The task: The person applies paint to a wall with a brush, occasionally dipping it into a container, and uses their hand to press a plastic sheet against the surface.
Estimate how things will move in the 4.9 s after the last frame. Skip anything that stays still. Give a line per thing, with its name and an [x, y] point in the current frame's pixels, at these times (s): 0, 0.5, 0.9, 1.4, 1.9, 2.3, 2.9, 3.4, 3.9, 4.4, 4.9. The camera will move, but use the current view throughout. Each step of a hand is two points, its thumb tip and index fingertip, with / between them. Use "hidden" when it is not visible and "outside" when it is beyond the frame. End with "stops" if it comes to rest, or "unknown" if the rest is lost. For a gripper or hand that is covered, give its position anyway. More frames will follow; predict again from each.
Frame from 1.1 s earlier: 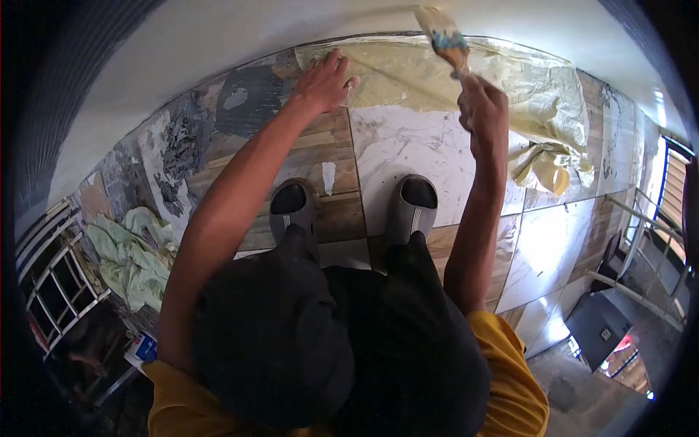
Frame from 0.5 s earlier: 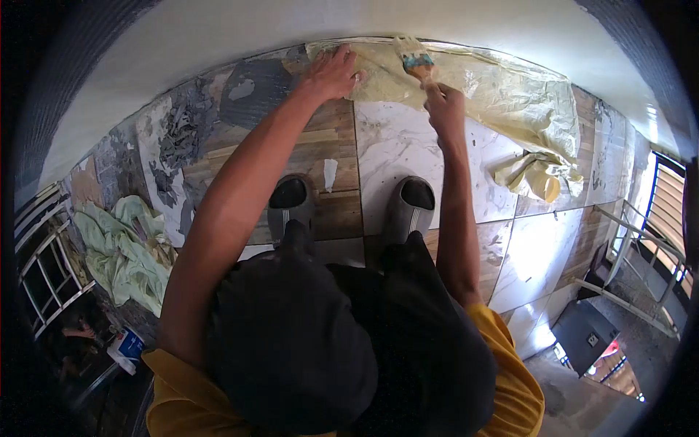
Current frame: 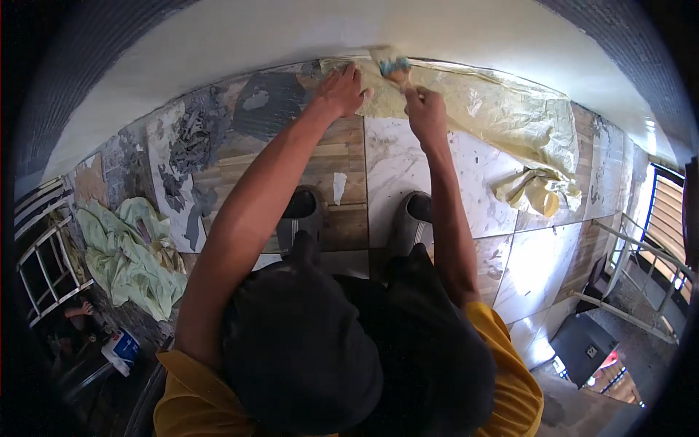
paintbrush with wooden handle and blue band: [395, 70] [389, 59] [552, 202] [556, 220] [554, 229] [548, 227] [483, 127] [396, 42] [392, 69] [367, 73] [359, 76]
left hand: [368, 91]/[354, 70] [362, 109]/[366, 83] [371, 106]/[375, 83] [369, 106]/[374, 82] [363, 108]/[367, 84] [347, 109]/[351, 84] [322, 111]/[320, 85] [293, 106]/[287, 83] [282, 122]/[286, 102] [282, 104]/[291, 86] [214, 155]/[223, 133]
right hand: [412, 87]/[407, 91] [408, 96]/[406, 92] [541, 230]/[544, 223] [554, 236]/[555, 234] [550, 251]/[546, 247] [536, 243]/[534, 243] [471, 156]/[464, 154] [382, 72]/[389, 72] [380, 104]/[385, 107] [359, 113]/[369, 113] [351, 111]/[359, 112]

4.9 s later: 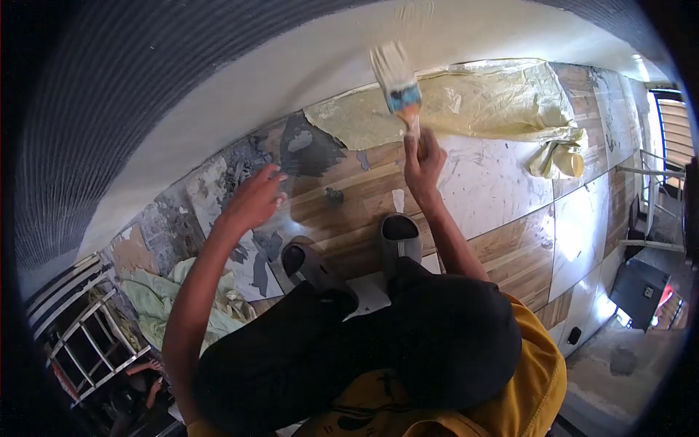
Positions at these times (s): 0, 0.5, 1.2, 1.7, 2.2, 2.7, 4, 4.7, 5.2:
paintbrush with wooden handle and blue band: [404, 99] [437, 94] [421, 106] [397, 93] [400, 93] [425, 105] [408, 102] [402, 79] [460, 79]
left hand: [285, 198]/[286, 176] [299, 196]/[301, 174] [300, 212]/[299, 191] [307, 215]/[305, 193] [312, 215]/[309, 194] [312, 217]/[308, 197] [311, 221]/[308, 202] [313, 220]/[309, 202] [313, 225]/[307, 204]
right hand: [407, 132]/[412, 130] [435, 125]/[439, 126] [428, 135]/[432, 138] [407, 125]/[413, 125] [406, 121]/[411, 122] [438, 127]/[425, 133] [421, 122]/[413, 130] [416, 103]/[405, 113] [462, 118]/[459, 115]

